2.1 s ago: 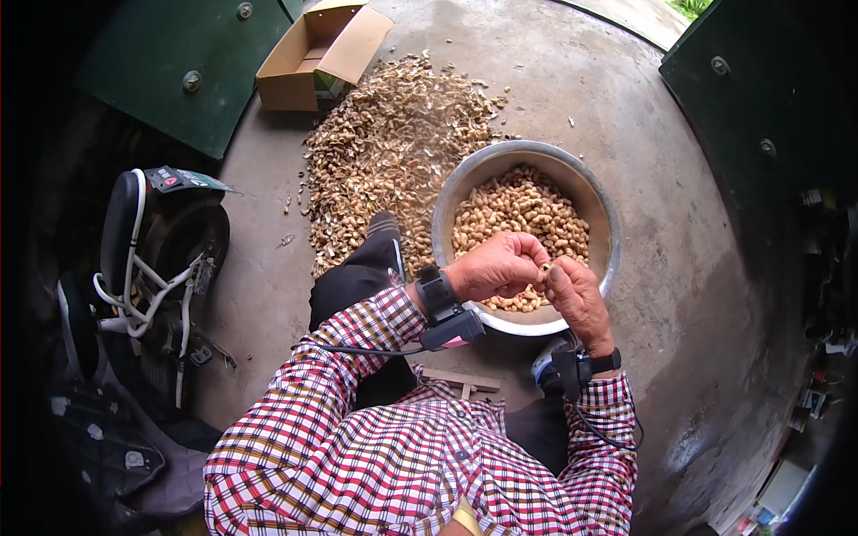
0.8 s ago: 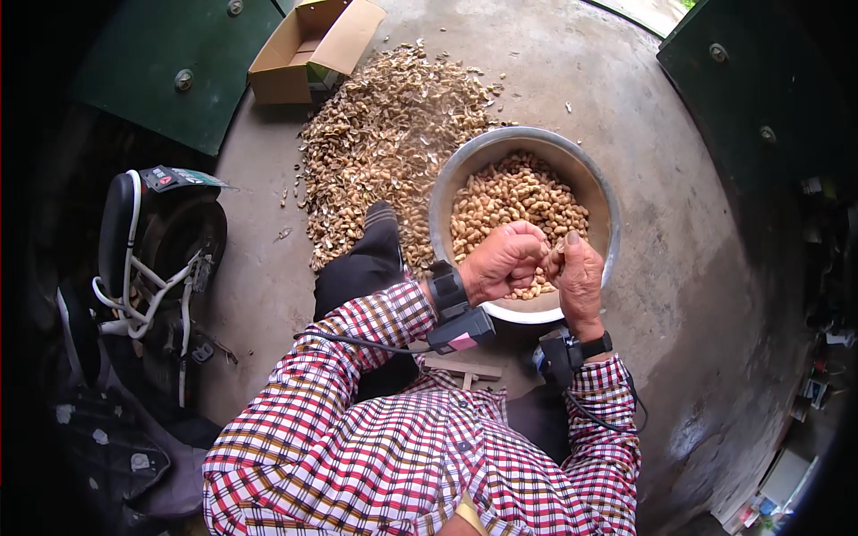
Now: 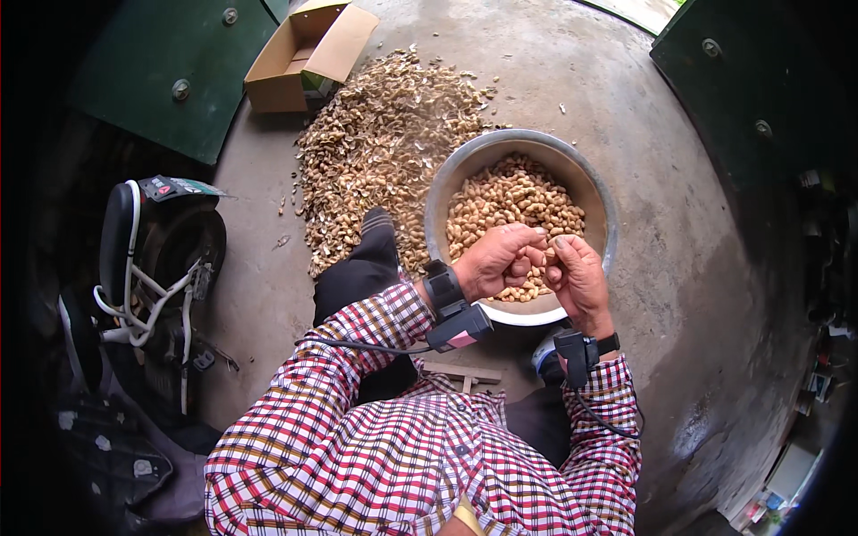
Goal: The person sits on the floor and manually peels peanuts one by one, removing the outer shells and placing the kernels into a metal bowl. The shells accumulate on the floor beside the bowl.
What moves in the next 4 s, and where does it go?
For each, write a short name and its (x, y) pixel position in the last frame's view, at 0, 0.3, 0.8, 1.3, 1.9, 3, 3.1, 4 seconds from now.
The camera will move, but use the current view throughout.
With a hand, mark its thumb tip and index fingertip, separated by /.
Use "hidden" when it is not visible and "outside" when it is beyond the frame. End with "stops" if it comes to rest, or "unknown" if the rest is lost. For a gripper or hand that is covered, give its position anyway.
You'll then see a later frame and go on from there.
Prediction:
peanut pod: (551, 255) (589, 262) hidden hidden hidden hidden hidden hidden
peanut pod: hidden (518, 254) (521, 256) (524, 252) (527, 247) (557, 252) stops
left hand: (541, 235)/(543, 244) (521, 207)/(536, 235) (520, 211)/(543, 241) (524, 213)/(542, 236) (529, 218)/(547, 233) (551, 257)/(554, 254) (553, 259)/(555, 257) (551, 265)/(551, 267)
right hand: (558, 241)/(551, 245) (596, 248)/(587, 248) (528, 271)/(527, 255) (574, 248)/(568, 244) (535, 251)/(536, 249) (564, 241)/(559, 255) (561, 243)/(556, 256) (564, 239)/(549, 259)

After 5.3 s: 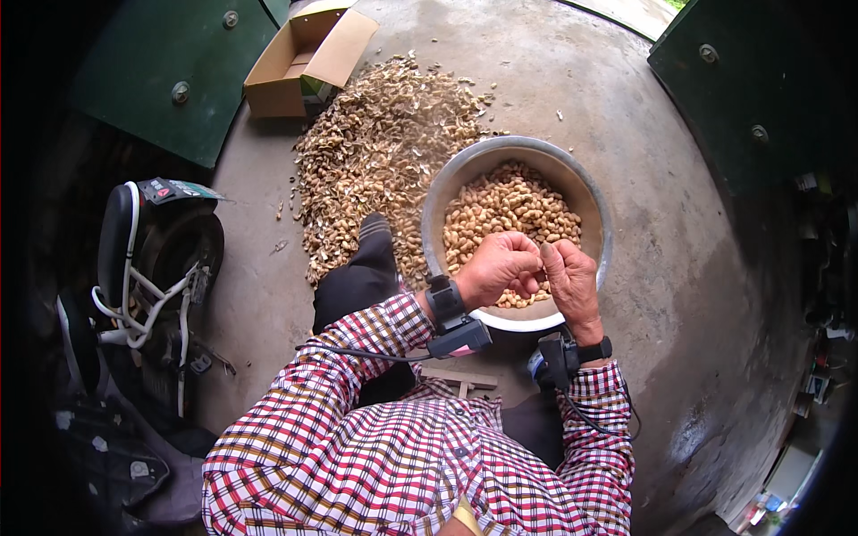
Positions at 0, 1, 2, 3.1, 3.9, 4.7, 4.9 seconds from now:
peanut pod: (542, 256) (570, 251) (551, 261) hidden hidden hidden hidden
handful of peanuts: hidden hidden hidden hidden (513, 257) (593, 217) (536, 222)
left hand: (540, 261)/(541, 259) (537, 247)/(539, 245) (539, 254)/(536, 252) (486, 205)/(495, 211) (492, 223)/(500, 229) (517, 193)/(545, 219) (513, 191)/(549, 203)
right hand: (545, 249)/(545, 263) (582, 234)/(571, 249) (557, 238)/(552, 245) (557, 258)/(560, 265) (493, 255)/(515, 249) (570, 220)/(586, 191) (507, 234)/(532, 189)

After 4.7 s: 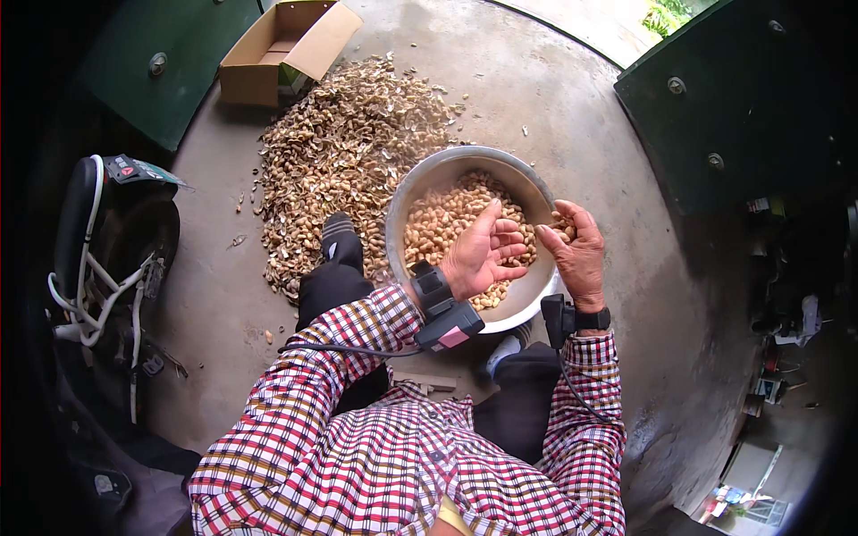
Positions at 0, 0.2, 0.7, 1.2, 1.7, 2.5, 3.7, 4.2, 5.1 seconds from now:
handful of peanuts: (563, 228) (512, 230) (510, 240) (521, 243) (522, 249) (515, 258) (516, 258) (519, 269) (524, 291)
left hand: (495, 201)/(518, 228) (489, 199)/(523, 213) (494, 198)/(521, 213) (505, 199)/(534, 220) (521, 209)/(537, 227) (526, 228)/(531, 236) (530, 238)/(539, 251) (534, 244)/(539, 258) (549, 272)/(543, 277)
right hand: (542, 230)/(557, 204) (488, 240)/(513, 199) (593, 234)/(557, 198) (566, 238)/(568, 218) (566, 236)/(572, 218) (553, 231)/(547, 221) (596, 221)/(556, 214) (607, 229)/(568, 207) (619, 246)/(580, 209)

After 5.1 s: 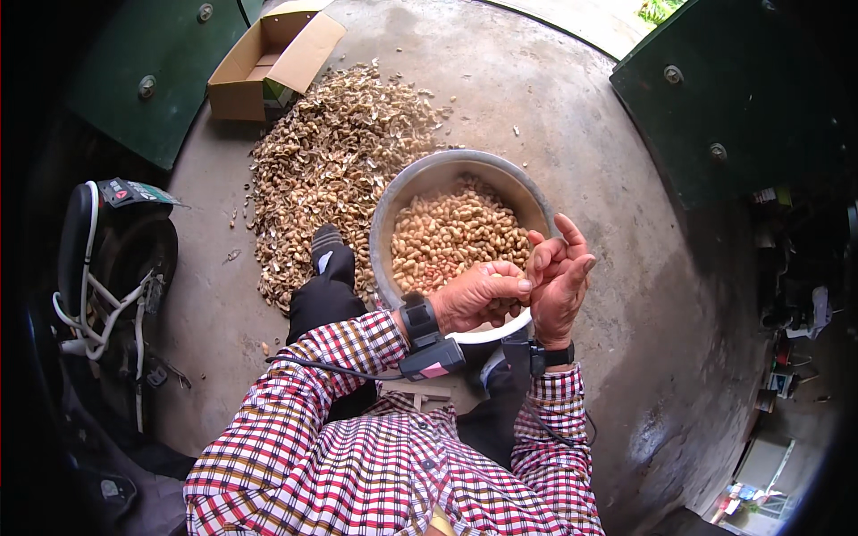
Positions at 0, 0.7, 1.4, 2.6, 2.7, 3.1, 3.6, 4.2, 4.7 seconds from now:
handful of peanuts: (501, 303) (501, 288) (494, 284) (494, 287) (494, 288) (494, 288) (493, 287) (490, 281) (484, 284)
left hand: (527, 284)/(521, 287) (525, 283)/(519, 278) (521, 270)/(513, 270) (509, 266)/(508, 264) (509, 265)/(508, 264) (501, 251)/(514, 263) (503, 253)/(511, 267) (500, 254)/(503, 264) (495, 255)/(500, 264)
right hand: (597, 256)/(559, 216) (591, 262)/(550, 218) (572, 257)/(543, 219) (576, 264)/(549, 218) (576, 264)/(548, 218) (568, 276)/(557, 220) (536, 289)/(558, 227) (490, 304)/(532, 236) (480, 310)/(519, 239)

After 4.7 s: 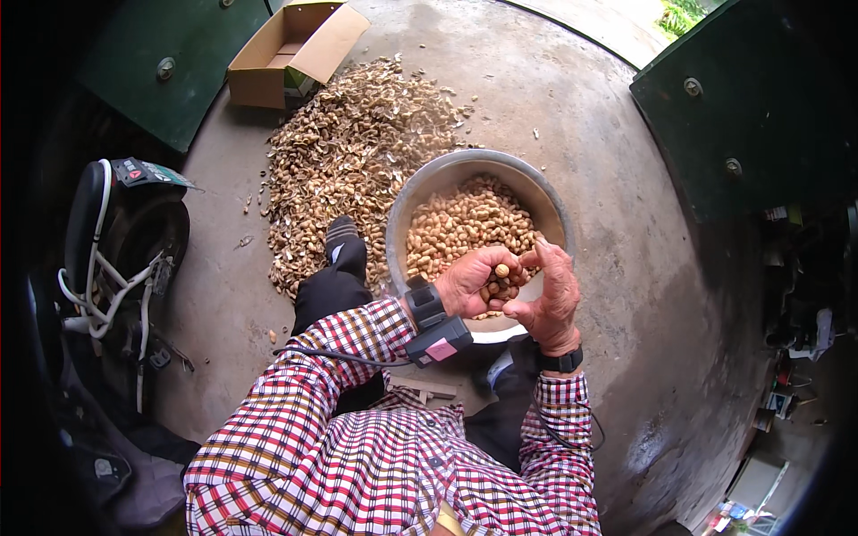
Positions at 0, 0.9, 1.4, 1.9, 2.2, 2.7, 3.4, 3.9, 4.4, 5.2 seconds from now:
peanut pod: hidden hidden hidden hidden hidden hidden hidden hidden (502, 262) (514, 248)
left hand: (513, 255)/(517, 265) (507, 256)/(505, 260) (510, 256)/(512, 257) (510, 258)/(511, 269) (516, 258)/(514, 269) (526, 265)/(522, 284) (517, 260)/(513, 278) (512, 249)/(511, 268) (508, 234)/(512, 259) (507, 235)/(514, 248)
right hand: (496, 310)/(539, 241) (483, 311)/(525, 243) (470, 305)/(512, 238) (532, 259)/(527, 251) (530, 264)/(525, 261) (540, 267)/(534, 272) (645, 267)/(640, 270) (653, 265)/(628, 249) (585, 252)/(582, 247) (518, 256)/(525, 250)

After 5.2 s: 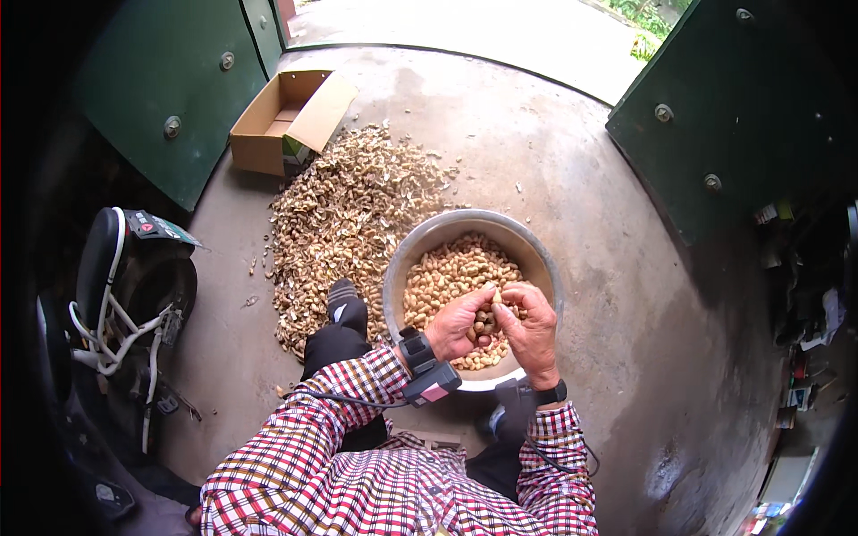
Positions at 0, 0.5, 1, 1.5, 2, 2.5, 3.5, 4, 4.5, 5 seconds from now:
peanut pod: (497, 297) (508, 299) (507, 310) (507, 313) (503, 313) (504, 310) (510, 299) (501, 302) hidden hidden
left hand: (490, 286)/(498, 297) (500, 295)/(503, 311) (503, 312)/(503, 318) (501, 312)/(497, 317) (498, 312)/(493, 323) (499, 311)/(493, 321) (492, 288)/(503, 307) (486, 288)/(493, 308) (481, 282)/(496, 305) (473, 278)/(488, 299)
right hand: (501, 304)/(507, 297) (511, 295)/(503, 303) (515, 299)/(511, 309) (507, 301)/(515, 315) (504, 302)/(512, 317) (508, 298)/(512, 315) (524, 291)/(516, 295) (509, 298)/(501, 304) (488, 315)/(491, 297) (487, 325)/(480, 312)

